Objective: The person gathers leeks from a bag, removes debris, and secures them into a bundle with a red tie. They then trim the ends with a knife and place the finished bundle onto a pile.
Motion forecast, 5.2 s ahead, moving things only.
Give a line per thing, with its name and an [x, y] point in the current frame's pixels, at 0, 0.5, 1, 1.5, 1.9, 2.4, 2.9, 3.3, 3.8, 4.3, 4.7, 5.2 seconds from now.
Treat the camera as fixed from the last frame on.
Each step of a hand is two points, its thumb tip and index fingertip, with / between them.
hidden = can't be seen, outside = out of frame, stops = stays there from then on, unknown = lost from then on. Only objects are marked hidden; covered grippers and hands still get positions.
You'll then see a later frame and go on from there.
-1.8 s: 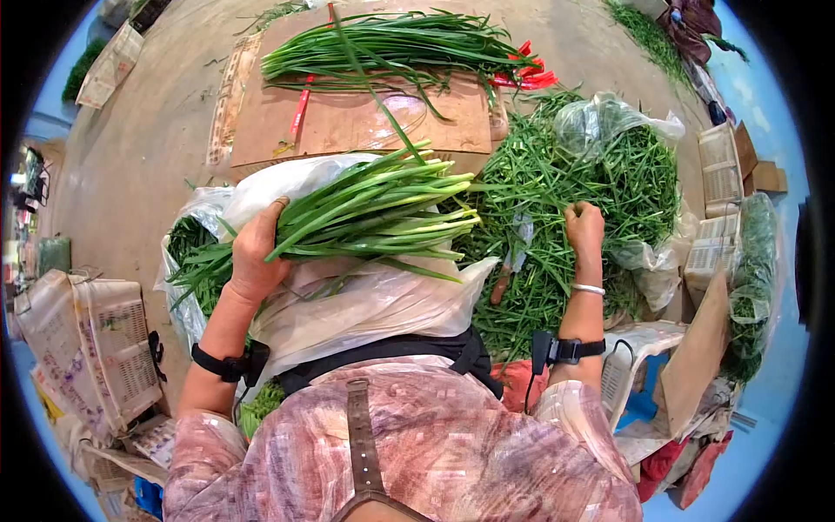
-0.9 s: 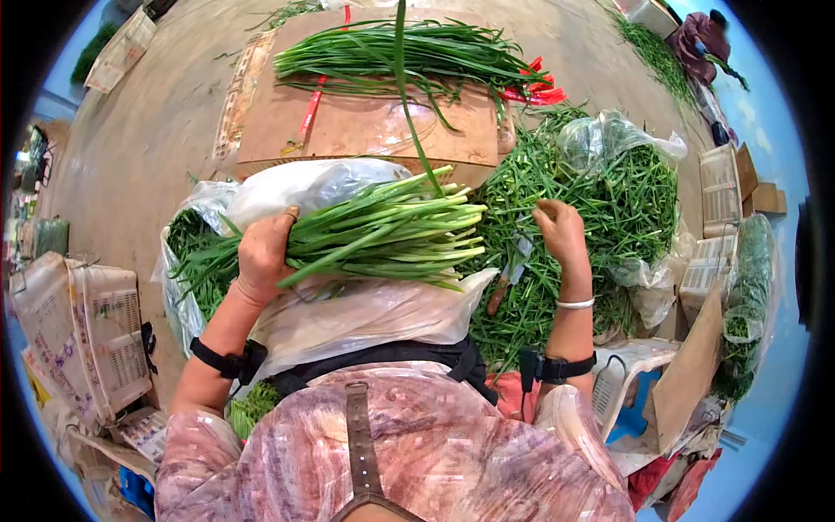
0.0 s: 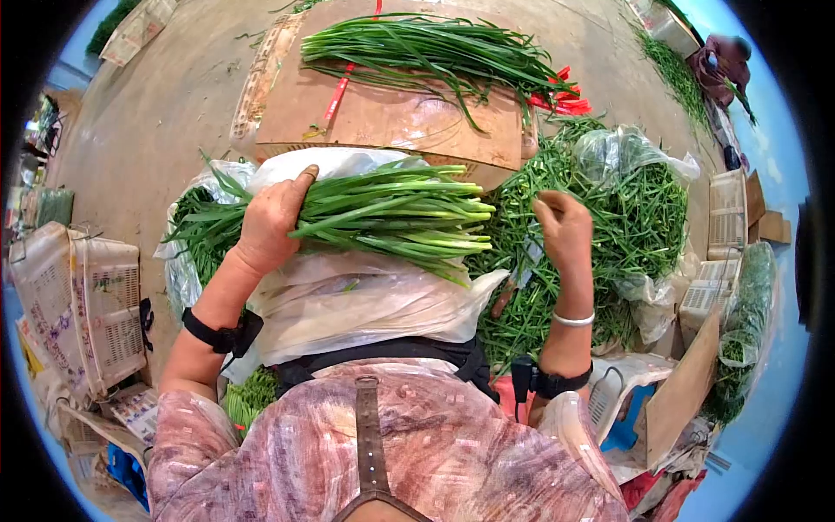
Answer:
bunch of green leeks: [372, 211] [371, 204] [373, 203] [371, 206] [371, 200] [375, 207] [366, 214] [366, 217] [365, 219] [365, 226] [351, 225] [351, 216]
left hand: [307, 207]/[314, 162] [309, 208]/[314, 157] [310, 211]/[319, 163] [316, 211]/[322, 162] [309, 213]/[320, 165] [309, 207]/[314, 162] [300, 199]/[296, 161] [303, 200]/[301, 164] [299, 201]/[299, 169] [302, 205]/[307, 177] [292, 207]/[297, 173] [288, 206]/[304, 164]
right hand: [532, 203]/[547, 193] [451, 171]/[463, 152] [484, 153]/[486, 157] [471, 192]/[469, 179] [464, 160]/[467, 156] [496, 197]/[500, 195] [475, 219]/[473, 219] [547, 228]/[545, 233] [494, 200]/[483, 202] [481, 175]/[477, 154] [435, 149]/[425, 145] [540, 218]/[547, 194]

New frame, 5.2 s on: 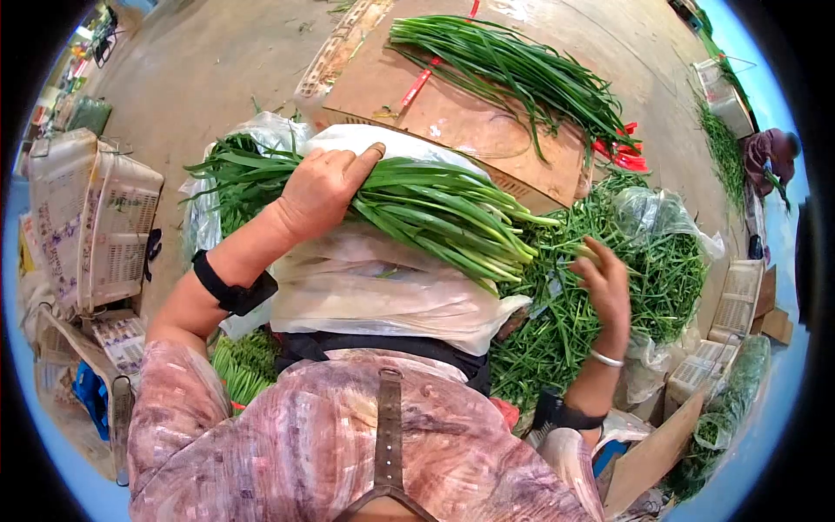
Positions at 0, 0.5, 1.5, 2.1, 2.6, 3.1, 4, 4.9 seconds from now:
bunch of green leeks: [411, 206] [468, 218] [414, 231] [409, 232] [411, 228] [402, 236] [440, 258] [658, 269]
left hand: [350, 178]/[380, 141] [365, 302]/[401, 273] [368, 304]/[412, 296] [356, 300]/[407, 295] [346, 293]/[410, 300] [350, 297]/[407, 298] [388, 349]/[400, 345] [406, 148]/[423, 141]
right hand: [578, 258]/[588, 238] [626, 155]/[613, 125] [547, 145]/[553, 148] [641, 253]/[657, 249] [533, 179]/[524, 183] [658, 276]/[665, 278] [537, 178]/[515, 141] [777, 286]/[773, 284]

